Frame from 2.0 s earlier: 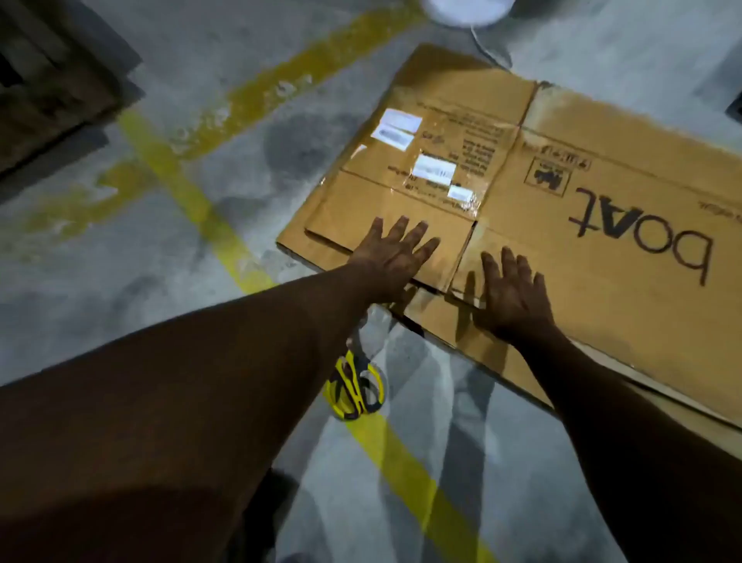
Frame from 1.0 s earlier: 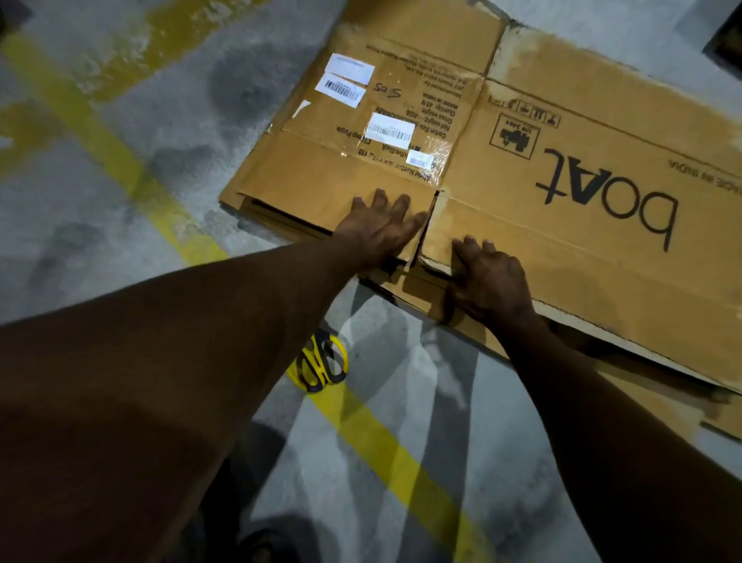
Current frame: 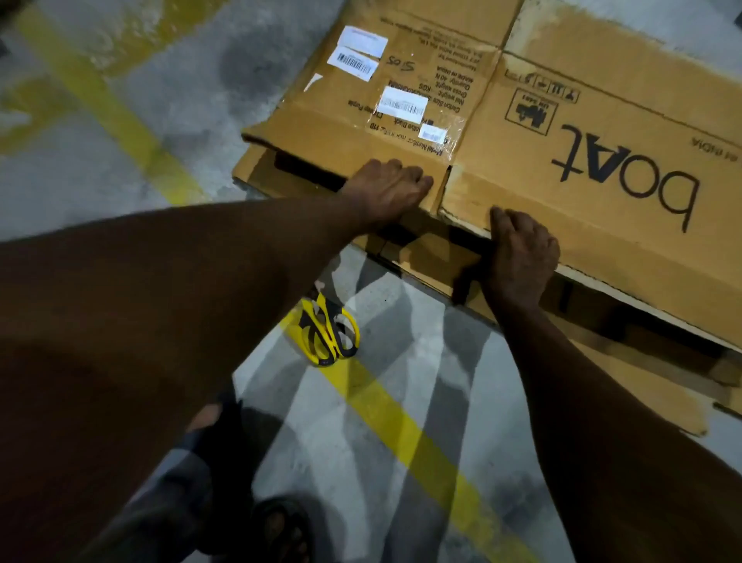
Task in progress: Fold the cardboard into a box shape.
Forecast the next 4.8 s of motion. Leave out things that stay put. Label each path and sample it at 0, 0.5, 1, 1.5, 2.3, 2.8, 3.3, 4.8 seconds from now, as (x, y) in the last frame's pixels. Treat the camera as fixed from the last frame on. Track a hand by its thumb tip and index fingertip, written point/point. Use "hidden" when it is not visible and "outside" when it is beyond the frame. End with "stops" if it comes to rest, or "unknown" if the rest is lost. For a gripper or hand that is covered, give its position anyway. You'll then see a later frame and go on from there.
brown boAt cardboard box: (510, 157) (489, 149) outside hidden hidden hidden hidden hidden
left hand: (389, 205)/(423, 174) (312, 87)/(331, 86) unknown
right hand: (487, 253)/(500, 209) (511, 187)/(488, 134) outside unknown

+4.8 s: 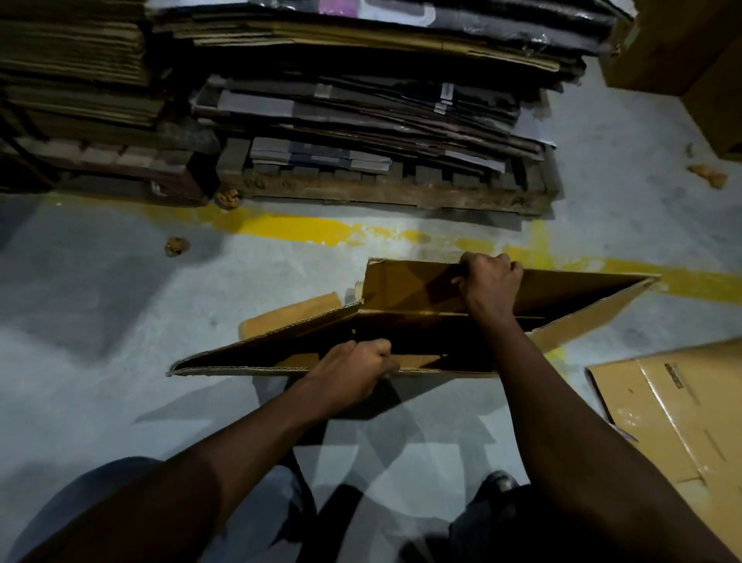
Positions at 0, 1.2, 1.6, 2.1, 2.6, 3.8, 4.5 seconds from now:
brown boAt cardboard box: (412, 325) (385, 313) (387, 309) (389, 316) (389, 301) (378, 295) (386, 295)
left hand: (385, 371)/(402, 361) (355, 363)/(367, 355) (316, 364)/(339, 355) (315, 376)/(322, 374) (339, 367)/(336, 370) (231, 288)/(227, 293) (277, 301)/(273, 296)
right hand: (457, 276)/(462, 265) (409, 252)/(409, 237) (438, 238)/(438, 229) (443, 248)/(445, 231) (444, 239)/(449, 214) (371, 285)/(381, 250) (378, 311)/(387, 303)

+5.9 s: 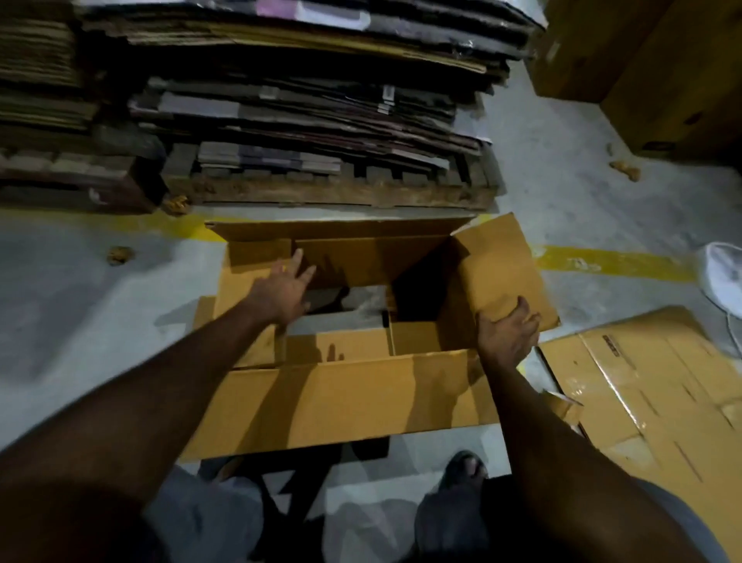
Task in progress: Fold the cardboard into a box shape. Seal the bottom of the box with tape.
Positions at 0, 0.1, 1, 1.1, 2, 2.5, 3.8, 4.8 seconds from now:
brown boAt cardboard box: (365, 331) (365, 334) (352, 323) (352, 321) (349, 307) (345, 303) (352, 302) (352, 302)
roll of brown packing tape: (562, 409) (562, 409) (562, 409) (562, 409) (562, 409) (562, 409) (582, 349) (216, 247)
yellow and black scissors: hidden hidden (561, 427) (561, 427) (561, 427) (561, 427) (607, 403) (236, 303)
left hand: (309, 303)/(313, 262) (316, 284)/(321, 242) (336, 234)/(335, 190) (336, 239)/(335, 195) (339, 327)/(330, 291) (351, 331)/(340, 293) (539, 375)/(542, 350) (225, 266)/(219, 256)
right hand: (483, 315)/(522, 304) (495, 313)/(541, 306) (426, 348)/(426, 336) (441, 343)/(445, 336) (422, 336)/(430, 312) (401, 311)/(413, 284) (563, 348)/(598, 347) (248, 282)/(255, 266)

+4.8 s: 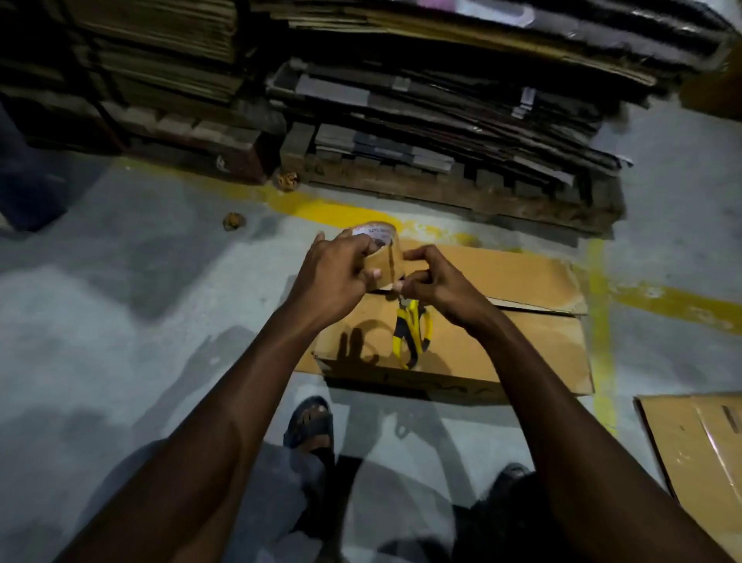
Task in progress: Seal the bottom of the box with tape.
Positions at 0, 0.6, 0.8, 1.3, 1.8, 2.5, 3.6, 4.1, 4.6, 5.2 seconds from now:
roll of brown packing tape: (376, 253) (375, 281) (367, 279) (343, 311) (317, 308) (354, 289) (356, 267) (357, 283) (371, 278) (366, 279)
yellow and black scissors: (409, 323) (413, 284) (409, 284) (392, 285) (404, 270) (405, 254) stops
left hand: (380, 272)/(377, 262) (382, 274)/(373, 254) (376, 277)/(382, 263) (348, 278)/(346, 282) (321, 272)/(320, 276) (337, 246)/(335, 261) (330, 266)/(333, 271) (304, 281)/(309, 287) (316, 280)/(317, 285) (324, 290)/(305, 299)
right hand: (394, 290)/(399, 274) (402, 290)/(409, 308) (404, 282)/(409, 305) (372, 286)/(387, 287) (394, 270)/(400, 258) (372, 292)/(380, 259) (368, 282)/(370, 250) (347, 287)/(358, 249) (376, 283)/(381, 254) (364, 283)/(377, 257)

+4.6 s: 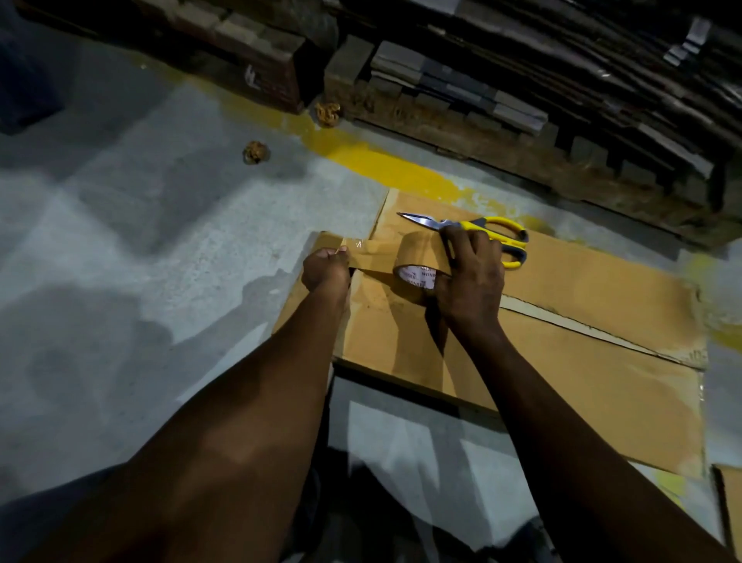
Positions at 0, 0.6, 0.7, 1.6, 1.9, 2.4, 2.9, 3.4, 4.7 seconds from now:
roll of brown packing tape: (421, 260) (416, 263) (417, 261) (478, 282) (472, 283) (551, 306) (600, 323) (602, 328) (624, 347)
left hand: (345, 248)/(345, 255) (352, 263)/(326, 269) (346, 263)/(336, 244) (454, 311)/(455, 264) (457, 317)/(460, 269) (500, 333)/(493, 280) (515, 340)/(500, 286) (574, 371)/(576, 316) (599, 395)/(598, 338)
right hand: (426, 269)/(444, 231) (412, 267)/(437, 234) (413, 270)/(436, 232) (471, 310)/(501, 255) (467, 300)/(493, 247) (560, 322)/(582, 278) (593, 331)/(633, 295) (607, 336)/(638, 297) (643, 378)/(666, 353)

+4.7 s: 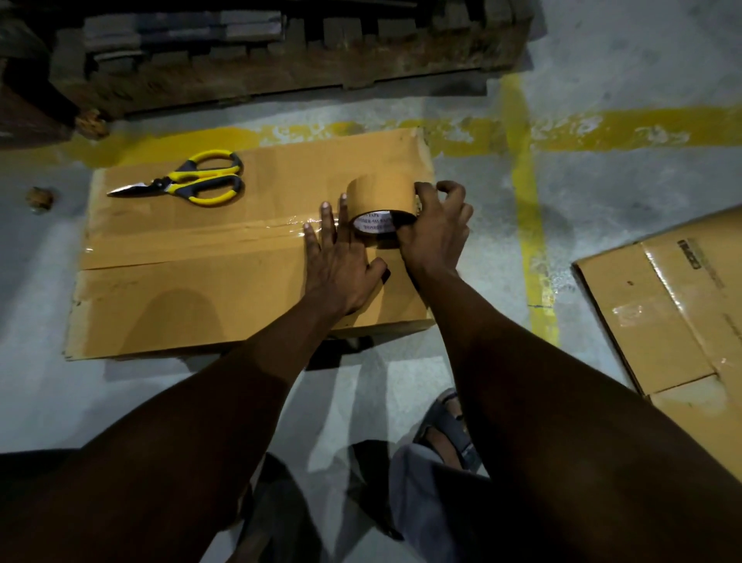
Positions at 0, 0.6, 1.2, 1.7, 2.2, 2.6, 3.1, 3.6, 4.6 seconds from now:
roll of brown packing tape: (384, 204) (414, 193) (473, 211) (472, 212) (472, 212) (472, 212) (472, 212) (472, 212) (496, 219)
yellow and black scissors: (181, 182) (181, 182) (181, 182) (181, 182) (181, 182) (193, 186) (345, 272) (546, 205) (557, 217)
left hand: (380, 260)/(357, 209) (409, 256)/(391, 208) (449, 256)/(430, 201) (382, 260)/(372, 214) (134, 285)/(102, 253) (143, 288)/(103, 252) (280, 297)/(283, 253) (396, 244)/(400, 214) (444, 185)/(462, 177)
right hand: (406, 224)/(416, 190) (436, 207)/(442, 179) (497, 222)/(504, 196) (384, 235)/(404, 196) (212, 231)/(216, 187) (227, 219)/(233, 202) (361, 288)/(387, 269) (528, 215)/(544, 237) (538, 232)/(548, 246)

